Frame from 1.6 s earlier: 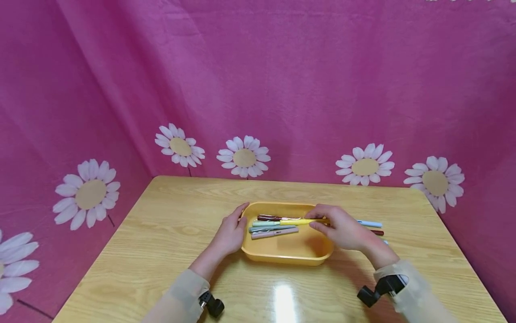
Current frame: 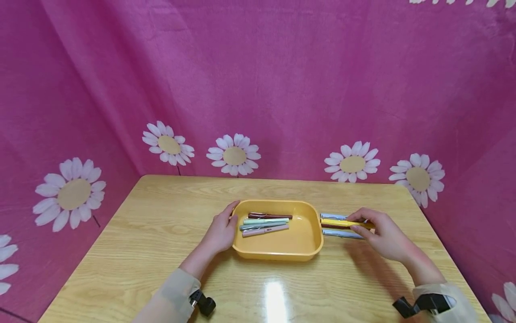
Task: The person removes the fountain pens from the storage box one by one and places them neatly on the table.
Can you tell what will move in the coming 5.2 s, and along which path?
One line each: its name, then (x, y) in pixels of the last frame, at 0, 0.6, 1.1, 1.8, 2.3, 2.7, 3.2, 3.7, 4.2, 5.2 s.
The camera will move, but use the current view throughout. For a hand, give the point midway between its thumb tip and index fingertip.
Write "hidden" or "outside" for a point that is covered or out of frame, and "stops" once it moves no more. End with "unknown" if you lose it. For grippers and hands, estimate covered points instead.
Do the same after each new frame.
yellow fountain pen: (347, 223) (348, 233) (345, 243) (347, 243) (335, 242) stops
right hand: (347, 222) (353, 234) (349, 241) (348, 238) (342, 228) (320, 224) (292, 222) (285, 222) (277, 223) (273, 230)

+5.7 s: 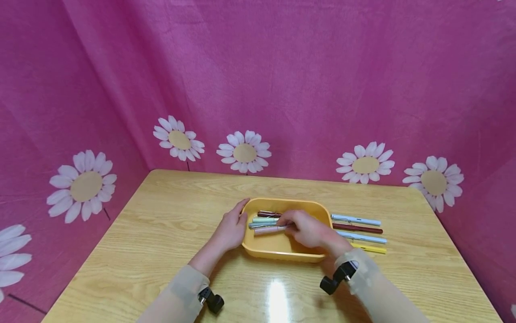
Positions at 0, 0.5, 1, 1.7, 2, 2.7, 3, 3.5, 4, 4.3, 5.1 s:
pale pink fountain pen: (277, 230) (282, 225) (297, 221) (332, 228) (343, 231) (370, 236) (377, 243) (374, 259) stops
right hand: (285, 225) (292, 222) (304, 219) (335, 227) (345, 229) (366, 234) (373, 242) (368, 253) (366, 253) (365, 252) (352, 234)

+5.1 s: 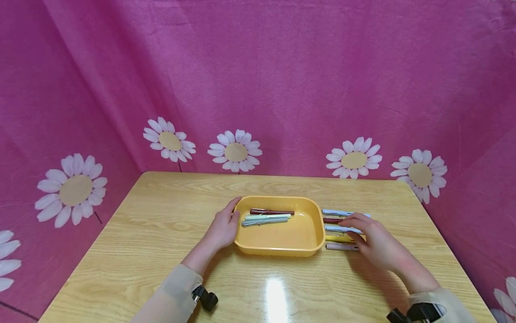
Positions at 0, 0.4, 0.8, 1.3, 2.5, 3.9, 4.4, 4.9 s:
grey-green fountain pen: (265, 222) (265, 222) (265, 222) (265, 222) (265, 224) (289, 214) (316, 216) (334, 222)
right hand: (342, 228) (317, 219) (295, 216) (282, 214) (276, 223) (301, 212) (328, 218) (344, 223)

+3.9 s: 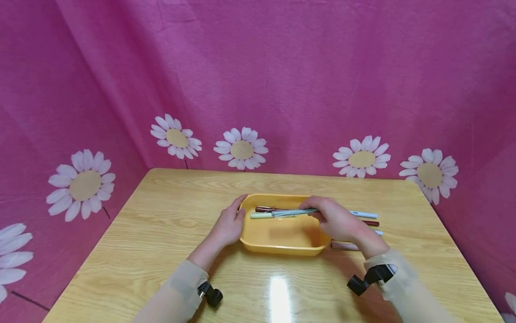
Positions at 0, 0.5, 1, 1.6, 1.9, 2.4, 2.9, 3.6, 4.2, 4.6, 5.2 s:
grey-green fountain pen: (295, 213) (323, 215) (343, 221) (364, 233) (369, 241) (375, 248) (372, 256) (371, 257) (367, 254) stops
right hand: (307, 211) (334, 218) (351, 222) (366, 234) (367, 241) (370, 247) (367, 252) (365, 251) (341, 226) (318, 217) (290, 212)

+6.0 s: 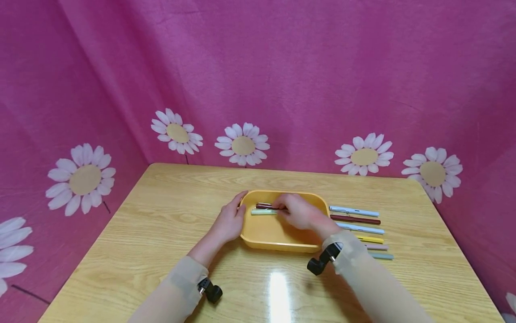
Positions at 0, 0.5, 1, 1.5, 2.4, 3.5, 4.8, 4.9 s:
pale mint fountain pen: (271, 212) (271, 214) (274, 216) (281, 213) (315, 216) (358, 242) (372, 268) (372, 268)
right hand: (278, 209) (280, 215) (284, 213) (290, 210) (322, 215) (356, 238) (364, 260) (365, 260)

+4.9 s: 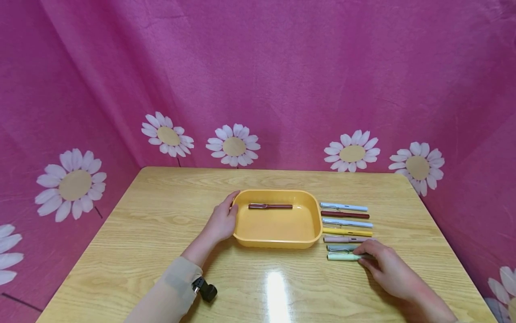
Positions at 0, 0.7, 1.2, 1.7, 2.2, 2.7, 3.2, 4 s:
pale mint fountain pen: (352, 257) (337, 255) stops
right hand: (354, 254) (346, 242) (327, 218) (304, 204) (283, 201) (272, 204) (274, 210) (278, 207)

